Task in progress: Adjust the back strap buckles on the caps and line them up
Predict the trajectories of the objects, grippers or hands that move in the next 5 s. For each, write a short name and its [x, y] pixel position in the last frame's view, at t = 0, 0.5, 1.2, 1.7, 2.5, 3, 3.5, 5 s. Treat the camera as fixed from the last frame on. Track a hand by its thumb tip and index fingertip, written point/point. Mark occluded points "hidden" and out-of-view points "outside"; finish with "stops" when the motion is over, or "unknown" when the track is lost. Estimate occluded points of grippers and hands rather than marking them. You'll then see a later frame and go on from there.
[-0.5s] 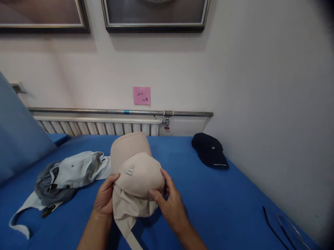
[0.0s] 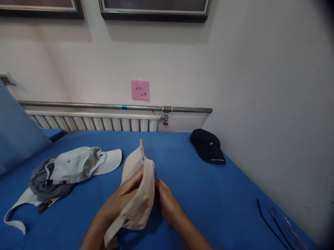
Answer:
beige baseball cap: [140, 189] [144, 183] [157, 185] [157, 181] [152, 183] [156, 183] [155, 183] [154, 185]
right hand: [152, 178]/[146, 175] [159, 180]/[158, 168] [176, 182]/[172, 185] [173, 180]/[167, 181] [145, 233]/[152, 229] [165, 184]/[164, 185] [164, 182]/[165, 185] [160, 195]/[159, 200]

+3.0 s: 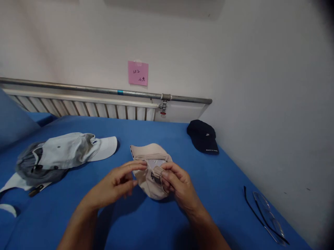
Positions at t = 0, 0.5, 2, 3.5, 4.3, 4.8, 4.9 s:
beige baseball cap: [152, 170] [151, 170] [150, 172] [148, 172] [147, 171] [147, 165] [147, 165]
left hand: [137, 182]/[146, 169] [150, 181]/[155, 182] [142, 190]/[143, 190] [145, 190]/[143, 194] [147, 183]/[142, 190] [149, 180]/[146, 186] [148, 179]/[146, 186]
right hand: [162, 171]/[160, 172] [161, 170]/[161, 172] [156, 182]/[155, 187] [154, 191]/[153, 194] [152, 188]/[151, 187] [146, 190]/[139, 187] [147, 189]/[140, 189]

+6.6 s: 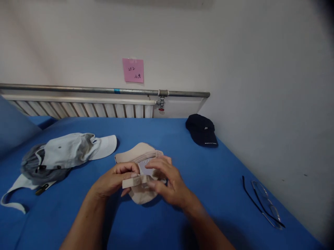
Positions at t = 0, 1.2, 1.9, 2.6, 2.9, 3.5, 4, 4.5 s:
left hand: [137, 174]/[134, 180] [134, 181]/[132, 191] [129, 181]/[125, 187] [140, 184]/[138, 185] [140, 183]/[141, 182] [143, 187]/[143, 181] [145, 184]/[143, 181] [146, 179]/[148, 165]
right hand: [149, 182]/[144, 170] [141, 186]/[141, 179] [144, 181]/[142, 177] [155, 179]/[153, 183] [158, 175]/[157, 180] [146, 182]/[142, 174] [152, 184]/[144, 172] [156, 171]/[153, 170]

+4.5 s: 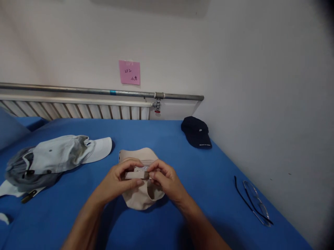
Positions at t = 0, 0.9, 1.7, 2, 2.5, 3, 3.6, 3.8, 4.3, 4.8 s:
left hand: [142, 182]/[144, 168] [145, 175]/[143, 173] [141, 178]/[135, 186] [142, 178]/[137, 185] [145, 181]/[145, 185] [143, 176]/[143, 183] [143, 180]/[142, 182] [144, 179]/[141, 181] [140, 175]/[140, 183] unknown
right hand: [151, 174]/[149, 172] [152, 174]/[150, 172] [147, 185]/[141, 177] [146, 185]/[141, 178] [146, 182]/[141, 175] [145, 181]/[140, 172] [144, 182]/[139, 173] [145, 180]/[139, 171] stops

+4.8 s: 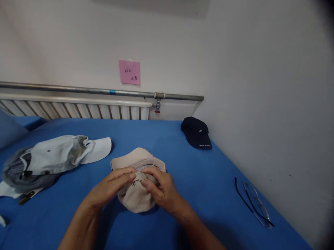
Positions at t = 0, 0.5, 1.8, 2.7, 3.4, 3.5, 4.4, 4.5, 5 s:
beige baseball cap: [138, 179] [137, 179] [160, 196] [147, 184] [143, 187] [142, 184] [143, 166] stops
right hand: [143, 180]/[139, 173] [141, 179]/[138, 174] [179, 150]/[173, 155] [174, 154]/[171, 160] [157, 172]/[151, 167] [158, 169]/[153, 164] [142, 178]/[141, 170] [143, 175]/[142, 171] [148, 175]/[146, 177]

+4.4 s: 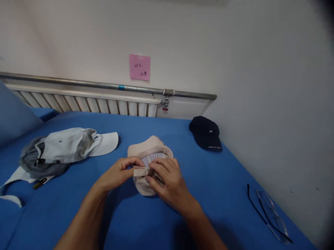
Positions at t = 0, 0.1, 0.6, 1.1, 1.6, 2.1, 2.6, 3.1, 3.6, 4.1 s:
beige baseball cap: [149, 164] [149, 164] [150, 162] [150, 162] [148, 167] [147, 167] [149, 169] [149, 171] [149, 175] [149, 176]
left hand: [143, 170]/[144, 171] [144, 170]/[145, 172] [148, 175]/[146, 183] [150, 175]/[148, 181] [147, 167]/[147, 172] [152, 179]/[152, 166] [156, 177]/[156, 174] [155, 174]/[154, 174] [150, 171]/[146, 169] [150, 170]/[151, 165]
right hand: [149, 176]/[147, 168] [150, 173]/[149, 169] [154, 173]/[152, 175] [158, 174]/[154, 176] [156, 171]/[151, 171] [156, 173]/[155, 175] [157, 172]/[158, 177] [158, 169]/[160, 174] [156, 169]/[161, 174] [159, 167]/[158, 167]

